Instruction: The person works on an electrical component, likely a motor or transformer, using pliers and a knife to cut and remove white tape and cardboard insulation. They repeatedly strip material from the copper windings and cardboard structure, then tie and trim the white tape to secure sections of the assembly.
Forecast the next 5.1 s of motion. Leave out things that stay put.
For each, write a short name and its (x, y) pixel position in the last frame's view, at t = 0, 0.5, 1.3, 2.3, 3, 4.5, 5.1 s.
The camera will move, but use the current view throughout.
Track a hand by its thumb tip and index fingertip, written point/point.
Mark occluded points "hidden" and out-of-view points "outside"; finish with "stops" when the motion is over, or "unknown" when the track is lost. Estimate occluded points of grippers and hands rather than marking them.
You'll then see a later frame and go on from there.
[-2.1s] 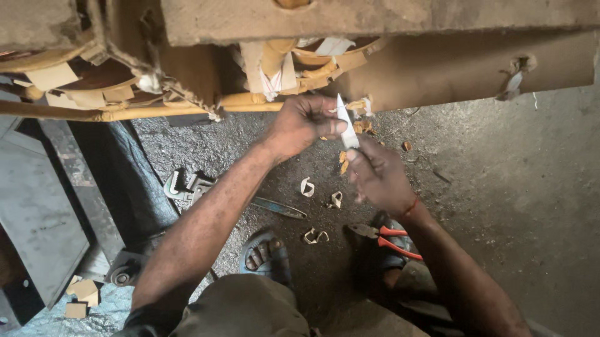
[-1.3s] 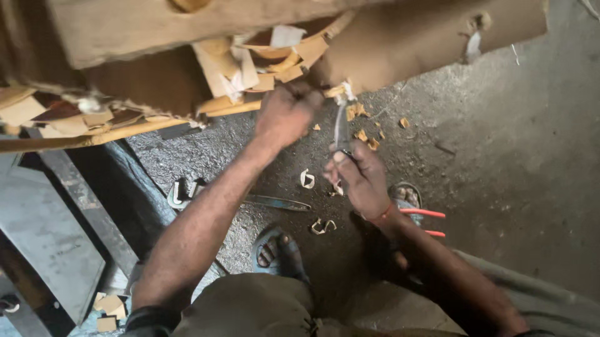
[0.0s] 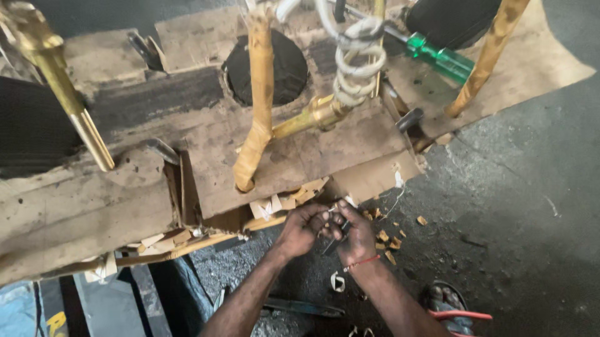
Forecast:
small knife with dark handle: (336, 238) hidden hidden (389, 301) (388, 303) (394, 292) (394, 292)
red-handled pliers: (448, 320) (448, 320) outside (407, 317) (407, 316) (415, 315) (415, 315)
paper-wrapped lead wire: (332, 210) (336, 205) (336, 210) (361, 207) (360, 209) stops
left hand: (327, 216)/(336, 216) (333, 222)/(334, 205) (332, 222)/(332, 209) (356, 214)/(357, 210) (357, 215)/(357, 210) (351, 221)/(349, 212) (350, 218)/(349, 212)
right hand: (344, 202)/(340, 210) (377, 276)/(379, 265) outside/(460, 332) (407, 321)/(394, 297) (401, 317)/(391, 293) (355, 212)/(351, 214) (361, 223)/(354, 212)

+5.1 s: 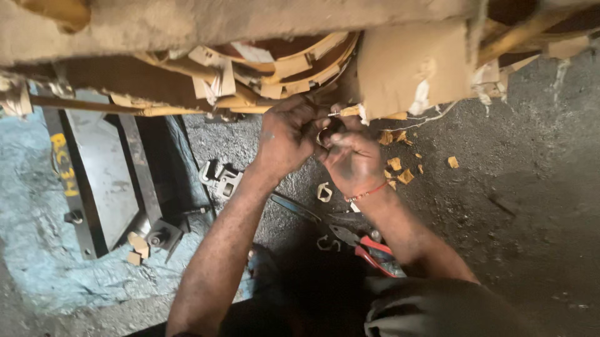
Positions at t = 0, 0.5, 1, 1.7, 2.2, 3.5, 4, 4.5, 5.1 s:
paper-wrapped lead wire: (335, 113) (322, 114) (326, 115) (336, 116) (334, 117) (333, 120) (335, 119) (335, 118) (331, 121)
right hand: (334, 132)/(331, 117) (328, 111)/(323, 118) (337, 102)/(332, 108) (340, 126)/(332, 115) (340, 117)/(332, 119) (345, 136)/(337, 118) (343, 127)/(331, 128) (343, 122)/(335, 123) (347, 112)/(338, 126)

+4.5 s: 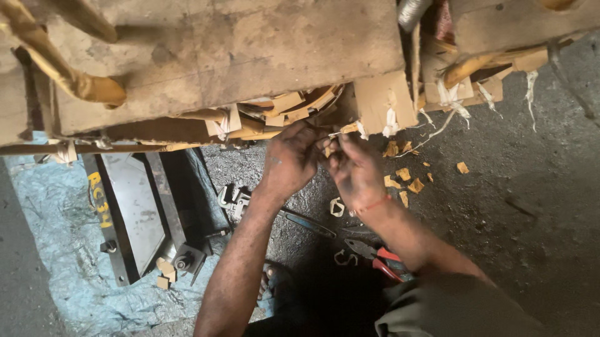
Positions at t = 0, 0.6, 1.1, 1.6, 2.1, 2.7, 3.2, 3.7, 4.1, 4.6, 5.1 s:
right hand: (342, 136)/(335, 138) (344, 128)/(337, 141) (338, 133)/(333, 140) (346, 150)/(327, 134) (342, 138)/(332, 131) (338, 144)/(337, 139) (337, 150)/(333, 155) (338, 128)/(336, 135) (344, 156)/(332, 142) (336, 146)/(328, 144) (339, 148)/(328, 147)

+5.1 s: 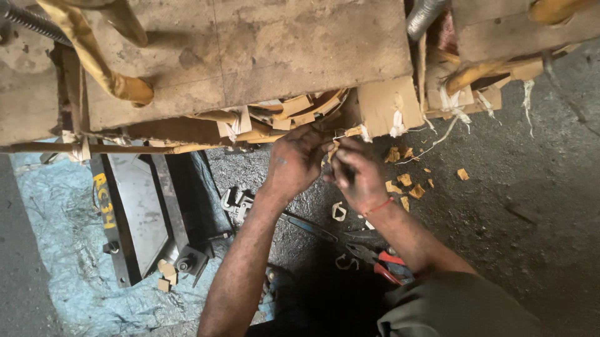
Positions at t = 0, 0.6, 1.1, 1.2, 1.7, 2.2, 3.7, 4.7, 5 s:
paper-wrapped lead wire: (337, 139) (338, 141) (338, 144) (337, 145) (339, 144) (337, 142) (324, 144) (323, 134) (323, 134)
left hand: (330, 147)/(328, 139) (329, 149)/(328, 143) (326, 151)/(327, 144) (326, 149)/(328, 142) (328, 147)/(327, 142) (325, 150)/(327, 140) (327, 156)/(331, 154) (344, 177)/(343, 180) (302, 197)/(305, 191)
right hand: (344, 151)/(332, 150) (353, 150)/(341, 152) (334, 164)/(336, 157) (343, 156)/(346, 154) (346, 163)/(346, 152) (353, 156)/(329, 144) (341, 156)/(332, 148) (360, 260)/(360, 258) (389, 261)/(385, 250)

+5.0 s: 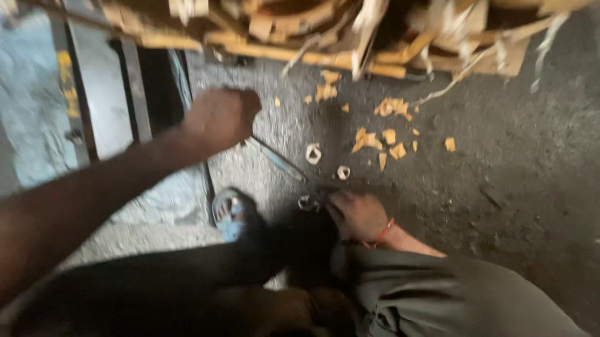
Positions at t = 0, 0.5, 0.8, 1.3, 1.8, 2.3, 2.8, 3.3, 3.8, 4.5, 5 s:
small knife with dark handle: hidden hidden hidden hidden (292, 76) (239, 41) (206, 47) (223, 40) (216, 46) (191, 52) (224, 44)
paper-wrapped lead wire: (300, 54) (300, 54) (300, 54) (321, 53) (316, 47) (301, 35) (311, 40) (310, 41) (312, 42) (317, 46) (312, 46)
left hand: (244, 121)/(249, 116) (246, 112)/(239, 120) (244, 100)/(233, 112) (268, 53)/(271, 45) (253, 35)/(264, 37) (236, 40)/(249, 39) (254, 47)/(258, 36) (242, 40)/(254, 46) (244, 44)/(259, 39) (244, 43)/(260, 29) (244, 43)/(260, 34)
right hand: (330, 213)/(329, 202) (334, 193)/(334, 175) (346, 192)/(342, 167) (354, 181)/(353, 177) (294, 95)/(302, 83) (264, 71)/(236, 28) (227, 55)/(201, 36) (248, 56)/(221, 33) (239, 58)/(209, 36) (212, 62)/(176, 37) (259, 76)/(219, 34)

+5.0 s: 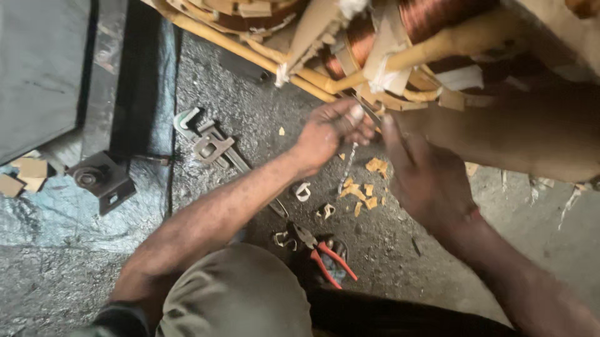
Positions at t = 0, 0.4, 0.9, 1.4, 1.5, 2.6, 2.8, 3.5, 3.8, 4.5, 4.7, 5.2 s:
small knife with dark handle: (374, 116) (376, 121) (385, 122) (395, 122) (390, 117) (391, 115) (391, 115) (390, 116) (392, 111) (391, 116) (397, 132) (387, 192)
paper-wrapped lead wire: (364, 117) (364, 119) (370, 116) (367, 107) (364, 107) (368, 112) (368, 115) (368, 113) (371, 112) (373, 110) (372, 111) (378, 120)
left hand: (362, 109)/(375, 109) (360, 112)/(376, 109) (364, 128)/(381, 115) (366, 116)/(371, 114) (369, 114)/(373, 116) (368, 121)/(363, 128) (365, 126)/(355, 133) (365, 126)/(355, 131) (369, 127)/(371, 124) (364, 117)/(371, 111) (368, 109)/(374, 102) (368, 118)/(369, 121)
right hand: (400, 160)/(389, 113) (401, 154)/(388, 114) (400, 157)/(388, 122) (409, 153)/(411, 119) (403, 147)/(405, 112) (382, 136)/(379, 95) (380, 132)/(371, 107) (381, 131)/(375, 117) (379, 126)/(379, 120) (380, 122)/(380, 114) (386, 149)/(386, 128) (380, 209)/(382, 187)

